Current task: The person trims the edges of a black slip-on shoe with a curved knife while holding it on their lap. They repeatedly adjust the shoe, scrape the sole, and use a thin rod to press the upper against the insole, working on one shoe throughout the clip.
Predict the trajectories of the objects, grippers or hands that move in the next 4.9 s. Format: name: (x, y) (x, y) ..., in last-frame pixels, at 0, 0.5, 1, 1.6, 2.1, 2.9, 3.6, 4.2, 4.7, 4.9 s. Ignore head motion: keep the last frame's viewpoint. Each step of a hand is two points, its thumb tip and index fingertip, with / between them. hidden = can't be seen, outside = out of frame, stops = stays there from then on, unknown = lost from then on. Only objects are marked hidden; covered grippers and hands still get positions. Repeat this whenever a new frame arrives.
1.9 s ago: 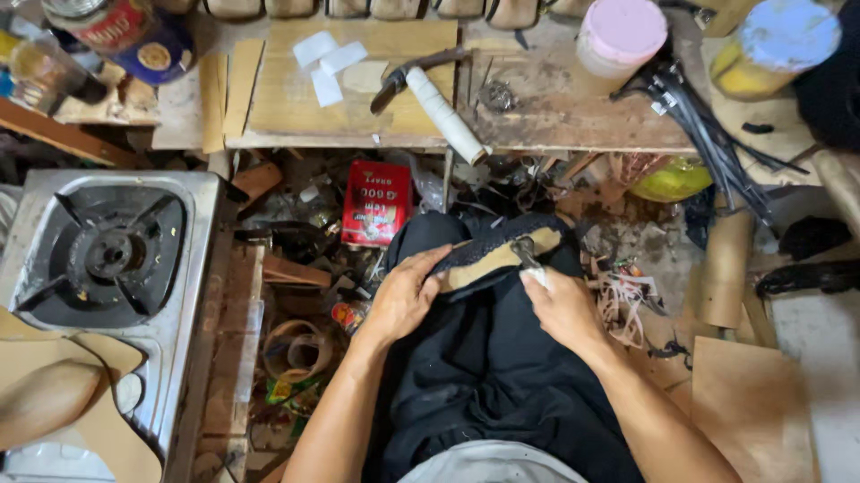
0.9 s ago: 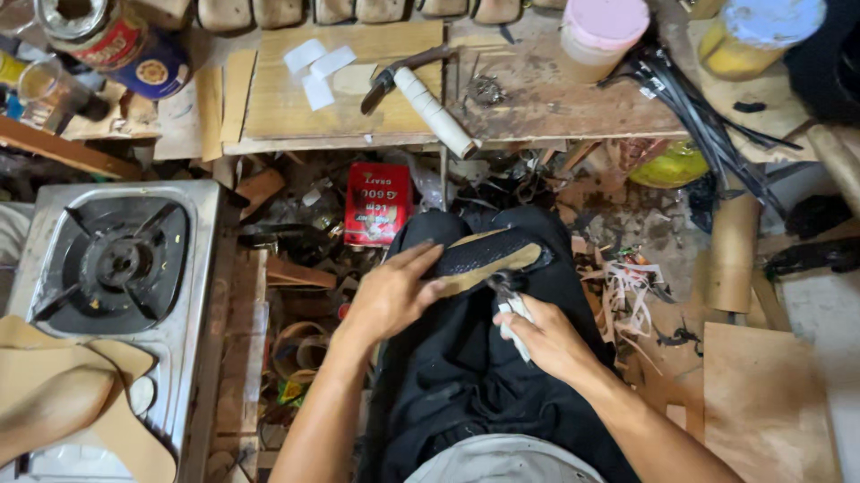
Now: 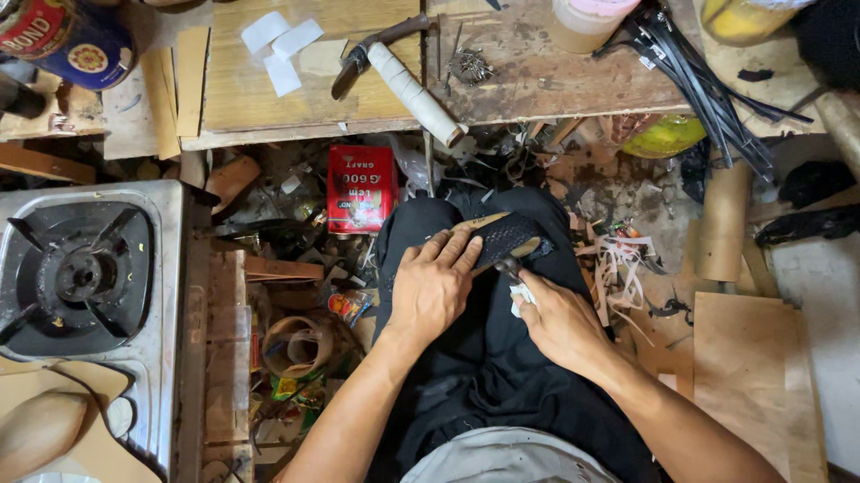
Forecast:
black mesh shoe on a wooden last: (486, 244) (488, 245) (488, 244) (475, 249) (474, 246) (488, 239) (503, 326) (521, 335) (514, 336) (500, 325)
pincers with white-wrapped handles: (519, 287) (518, 285) (532, 280) (515, 282) (477, 313) (507, 309) (542, 341) (578, 336) (569, 325) (543, 321)
left hand: (465, 276)/(476, 237) (464, 277)/(476, 239) (482, 256)/(472, 237) (452, 256)/(458, 238) (443, 284)/(443, 252) (480, 263)/(477, 223) (509, 318)/(504, 231) (535, 330)/(531, 240) (527, 324)/(515, 238) (508, 311)/(486, 230)
right hand: (524, 301)/(516, 270) (524, 301)/(525, 296) (532, 295)/(530, 283) (510, 293)/(510, 299) (479, 314)/(468, 317) (500, 317)/(505, 329) (547, 351)/(525, 343) (582, 349)/(574, 354) (559, 331)/(567, 345) (534, 329)/(533, 329)

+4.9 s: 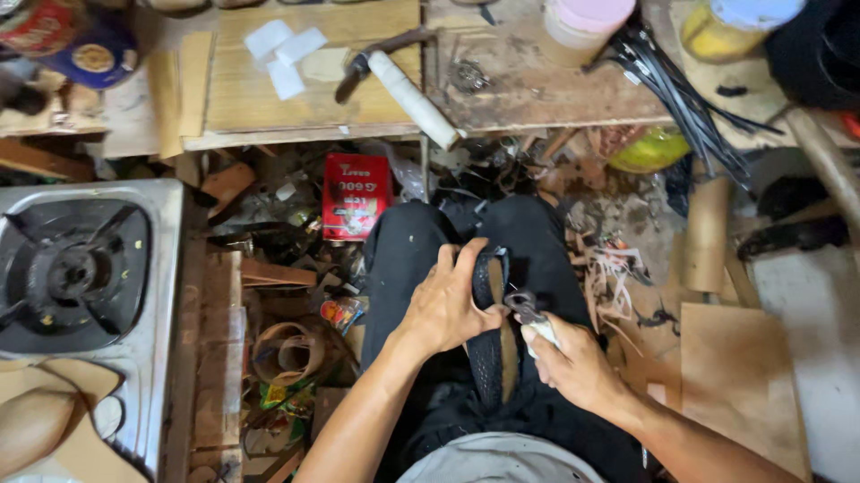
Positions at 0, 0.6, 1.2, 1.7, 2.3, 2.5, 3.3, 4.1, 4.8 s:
black mesh shoe on a wooden last: (493, 329) (482, 325) (486, 323) (487, 339) (496, 350) (499, 350) (495, 353) (508, 336) (508, 343)
pincers with white-wrapped handles: (535, 326) (514, 70) (533, 53) (522, 308) (537, 317) (543, 326) (517, 325) (554, 301) (562, 306)
left hand: (501, 315)/(481, 236) (484, 307)/(457, 233) (487, 301)/(461, 232) (461, 255)/(483, 263) (473, 260)/(494, 272) (484, 264)/(505, 278) (502, 274)/(494, 285) (523, 307)/(518, 238) (526, 304)/(526, 243)
right hand: (526, 333)/(525, 334) (527, 80)/(518, 43) (540, 78)/(523, 21) (525, 319)/(506, 318) (529, 334)/(538, 332) (541, 342)/(552, 336) (517, 332)/(530, 329) (561, 316)/(553, 292) (560, 322)/(552, 289)

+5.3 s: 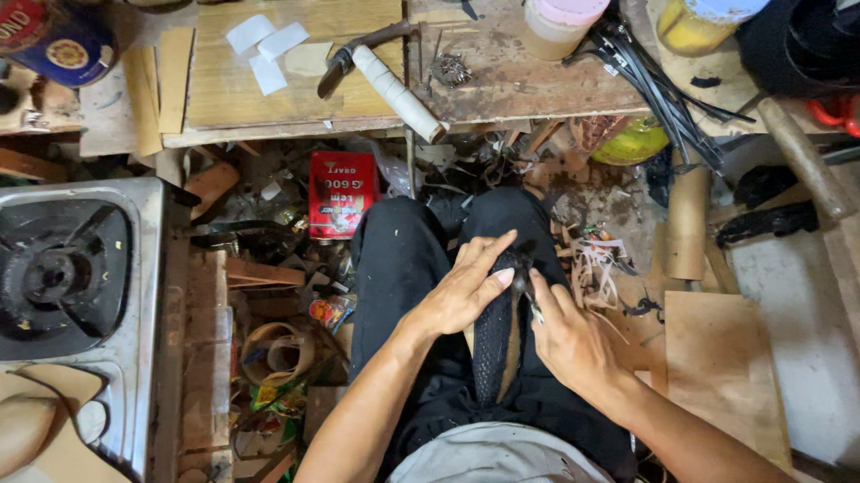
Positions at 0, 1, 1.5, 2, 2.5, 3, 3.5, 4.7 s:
black mesh shoe on a wooden last: (496, 333) (498, 346) (496, 346) (496, 336) (490, 333) (489, 334) (485, 334) (434, 289)
pincers with white-wrapped handles: (533, 302) (545, 303) (551, 309) (542, 303) (577, 345) (544, 330) (516, 305) (465, 291)
left hand: (506, 279)/(511, 232) (512, 285)/(520, 251) (506, 287)/(517, 259) (491, 279)/(506, 257) (471, 249)/(489, 256) (467, 250)/(487, 254) (461, 250)/(480, 255) (413, 281)/(414, 258)
right hand: (539, 319)/(535, 273) (556, 325)/(556, 277) (544, 323)/(546, 289) (541, 324)/(543, 310) (548, 336)/(547, 342) (528, 332)/(535, 310) (513, 320)/(533, 327) (480, 306)/(460, 261)

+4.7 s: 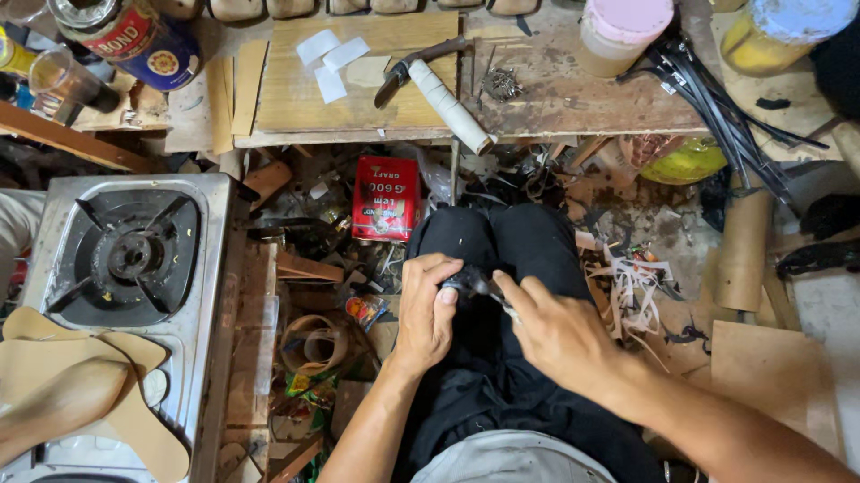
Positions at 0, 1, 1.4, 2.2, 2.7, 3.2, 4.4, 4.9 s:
black mesh shoe on a wooden last: (473, 298) (476, 307) (477, 305) (472, 289) (511, 280) (508, 285) (514, 260) (507, 257)
pincers with white-wrapped handles: (505, 302) (484, 333) (486, 339) (538, 410) (534, 387) stops
hammer with white-wrapped handle: (439, 97) (439, 97) (439, 97) (439, 97) (439, 97) (439, 97) (511, 300) (503, 299)
left hand: (453, 288)/(456, 265) (451, 308)/(455, 274) (450, 310)/(456, 275) (413, 300)/(426, 272) (434, 286)/(444, 263) (449, 287)/(462, 271) (447, 261)/(448, 235) (454, 279)/(450, 242)
right hand: (518, 319)/(500, 272) (493, 352)/(486, 303) (483, 350)/(481, 307) (533, 416)/(521, 385) (458, 301)/(451, 286) (468, 326)/(451, 295) (506, 331)/(508, 313) (501, 318)/(505, 284)

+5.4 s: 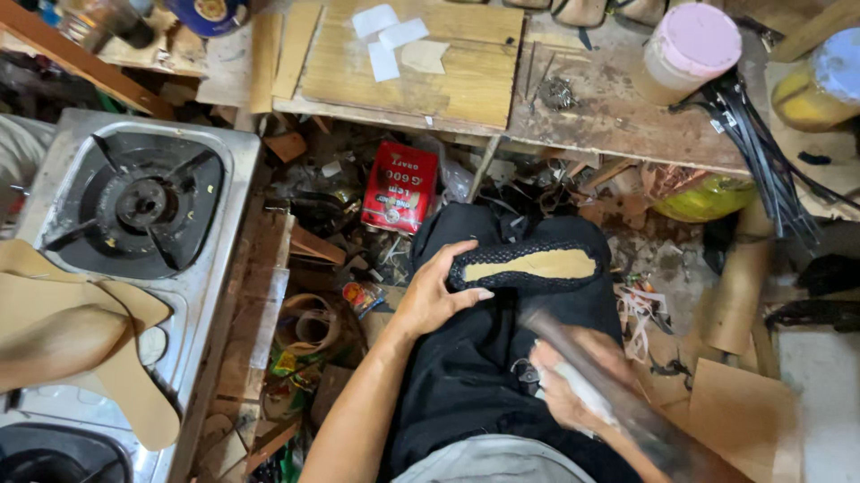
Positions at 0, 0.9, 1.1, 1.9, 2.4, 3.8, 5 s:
black mesh shoe on a wooden last: (524, 266) (531, 262) (529, 263) (530, 259) (528, 262) (534, 275) (544, 285)
hammer with white-wrapped handle: (580, 382) (512, 290) (565, 360) (521, 304) (564, 334) (601, 310) (660, 310)
left hand: (483, 298)/(473, 243) (486, 285)/(477, 236) (486, 291)/(475, 242) (487, 281)/(476, 237) (492, 287)/(475, 240) (493, 278)/(501, 248) (519, 314)/(516, 255)
right hand: (527, 351)/(527, 324) (506, 320)/(512, 285) (511, 331)/(523, 295) (516, 322)/(514, 308) (534, 331)/(538, 313) (604, 330)/(622, 320) (639, 327)/(643, 330)

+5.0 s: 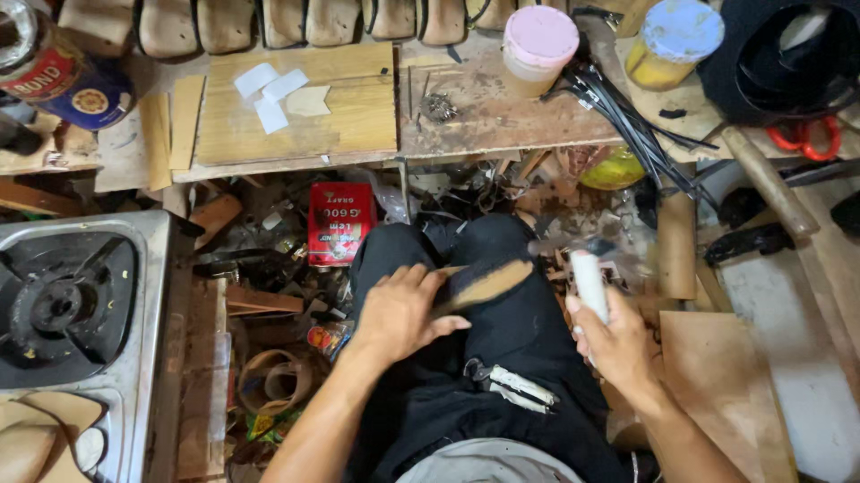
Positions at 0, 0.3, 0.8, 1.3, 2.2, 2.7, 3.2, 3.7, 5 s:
black mesh shoe on a wooden last: (473, 286) (496, 324) (498, 332) (498, 330) (501, 331) (489, 328) (445, 289) (525, 338) (524, 349)
pincers with white-wrapped handles: (512, 385) (512, 385) (512, 385) (512, 385) (512, 385) (512, 385) (516, 400) (494, 146) (492, 120)
hammer with white-wrapped handle: (587, 282) (555, 230) (395, 129) (420, 144) (412, 111) (376, 123) stops
left hand: (457, 319)/(441, 265) (463, 355)/(450, 313) (476, 377)/(462, 323) (479, 381)/(465, 323) (483, 378)/(469, 324) (475, 375)/(462, 326) (444, 324)/(431, 294) (537, 402)/(495, 336) (473, 289)/(480, 260)
right hand: (572, 303)/(578, 304) (553, 257)/(558, 204) (402, 159)/(385, 108) (426, 174)/(421, 129) (415, 144)/(409, 95) (400, 171)/(392, 136) (520, 424)/(507, 385) (517, 145)/(516, 127) (519, 286)/(505, 275)

